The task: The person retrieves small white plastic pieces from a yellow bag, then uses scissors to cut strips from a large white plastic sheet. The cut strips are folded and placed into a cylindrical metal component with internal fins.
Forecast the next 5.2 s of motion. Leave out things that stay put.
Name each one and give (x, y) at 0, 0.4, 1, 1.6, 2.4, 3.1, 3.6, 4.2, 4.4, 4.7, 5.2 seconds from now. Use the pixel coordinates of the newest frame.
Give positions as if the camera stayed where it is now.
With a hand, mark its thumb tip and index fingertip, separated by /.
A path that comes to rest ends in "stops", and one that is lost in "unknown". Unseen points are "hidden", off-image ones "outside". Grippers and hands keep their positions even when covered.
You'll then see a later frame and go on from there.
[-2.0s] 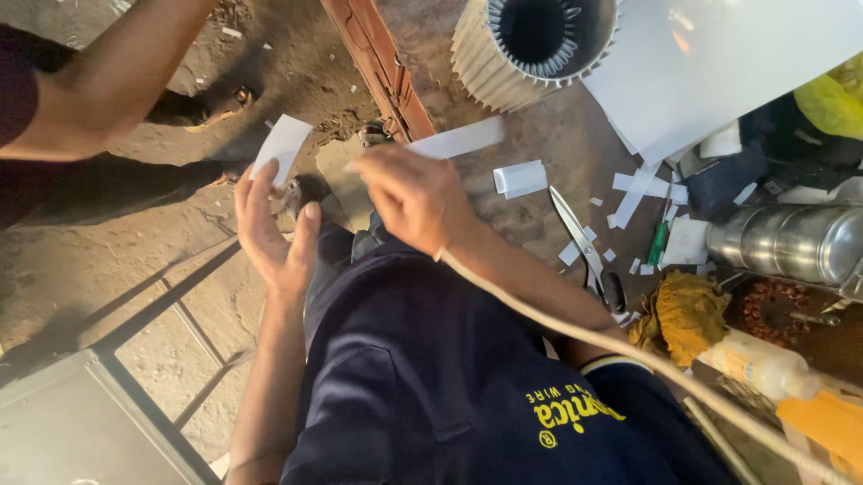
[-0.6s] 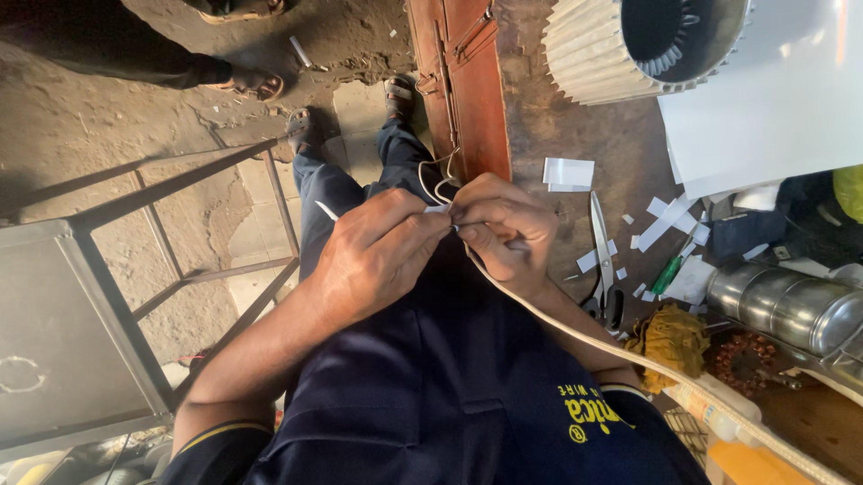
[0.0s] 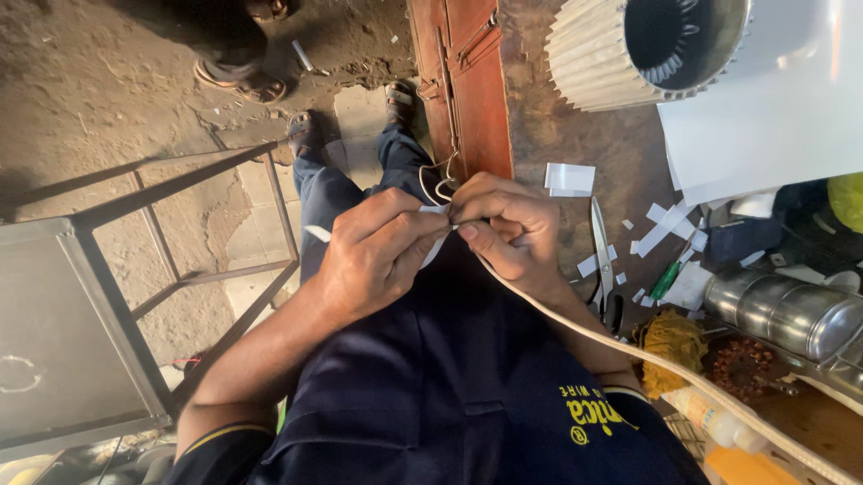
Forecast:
short white plastic piece: (434, 216) (434, 216) (432, 222) (439, 221) (439, 226) (446, 214) (439, 204) (464, 210) (460, 210) (469, 212) (386, 165)
long white plastic strip: (318, 233) (318, 203) (334, 222) (328, 267) (321, 328) (321, 328) (321, 328) hidden hidden hidden (699, 230)
left hand: (443, 226)/(443, 216) (453, 228)/(445, 205) (441, 207)/(437, 200) (440, 214)/(442, 202) (440, 223)/(445, 210) (428, 208)/(431, 200) (452, 208)/(453, 193) (463, 226)/(470, 217) (456, 227)/(465, 219) (468, 227)/(467, 218) (377, 164)/(372, 125)
right hand: (457, 221)/(458, 220) (462, 215)/(462, 214) (455, 211)/(452, 209) (456, 213)/(453, 209) (454, 223)/(453, 219) (475, 212)/(480, 206) (486, 211)/(490, 203) (493, 226)/(498, 215) (492, 214)/(498, 204) (494, 229)/(500, 208) (631, 249)/(671, 259)

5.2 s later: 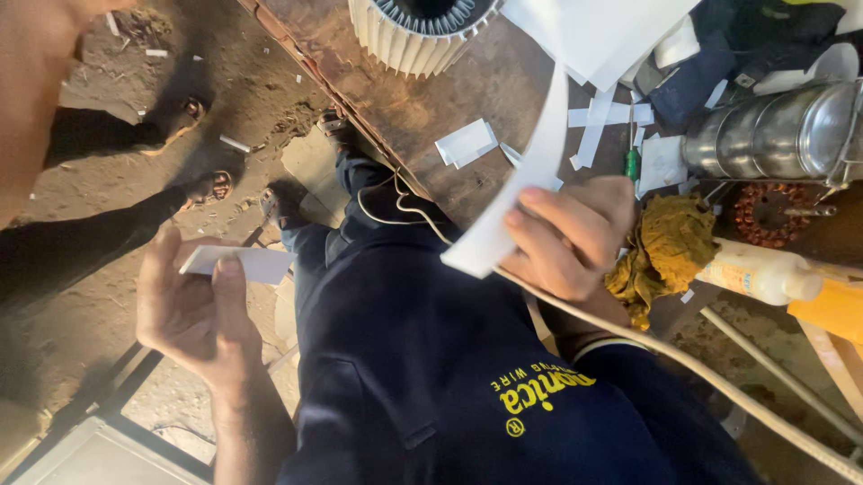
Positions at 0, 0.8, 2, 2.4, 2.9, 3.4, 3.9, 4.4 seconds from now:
short white plastic piece: (237, 263) (354, 161) (361, 146) stops
long white plastic strip: (542, 155) (440, 92) stops
left hand: (231, 266)/(196, 243) (338, 172)/(333, 160) (353, 159)/(343, 147) (349, 161)/(339, 145) stops
right hand: (479, 215)/(506, 211) (384, 166)/(394, 133) (394, 187)/(377, 146) (392, 188)/(377, 147) (393, 186)/(377, 147) (394, 185)/(379, 147) (395, 183)/(382, 145) (467, 183)/(464, 153)

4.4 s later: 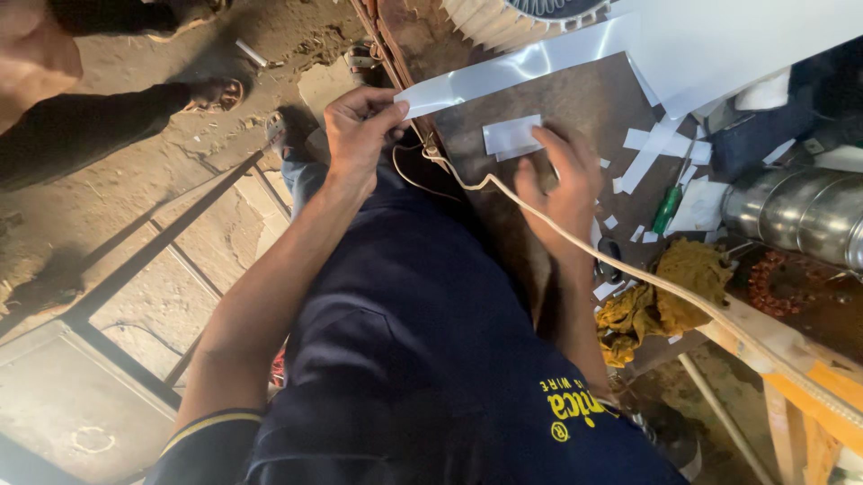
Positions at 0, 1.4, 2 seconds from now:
short white plastic piece: (423, 98) (411, 90) (405, 102)
long white plastic strip: (520, 65) (505, 60) (494, 72)
black-handled scissors: (603, 249) (527, 219) (453, 180)
left hand: (405, 104)/(403, 96) (390, 98)/(384, 92) (383, 110)/(379, 105)
right hand: (528, 167)/(536, 135) (570, 285)/(532, 268) (490, 233)/(476, 231)

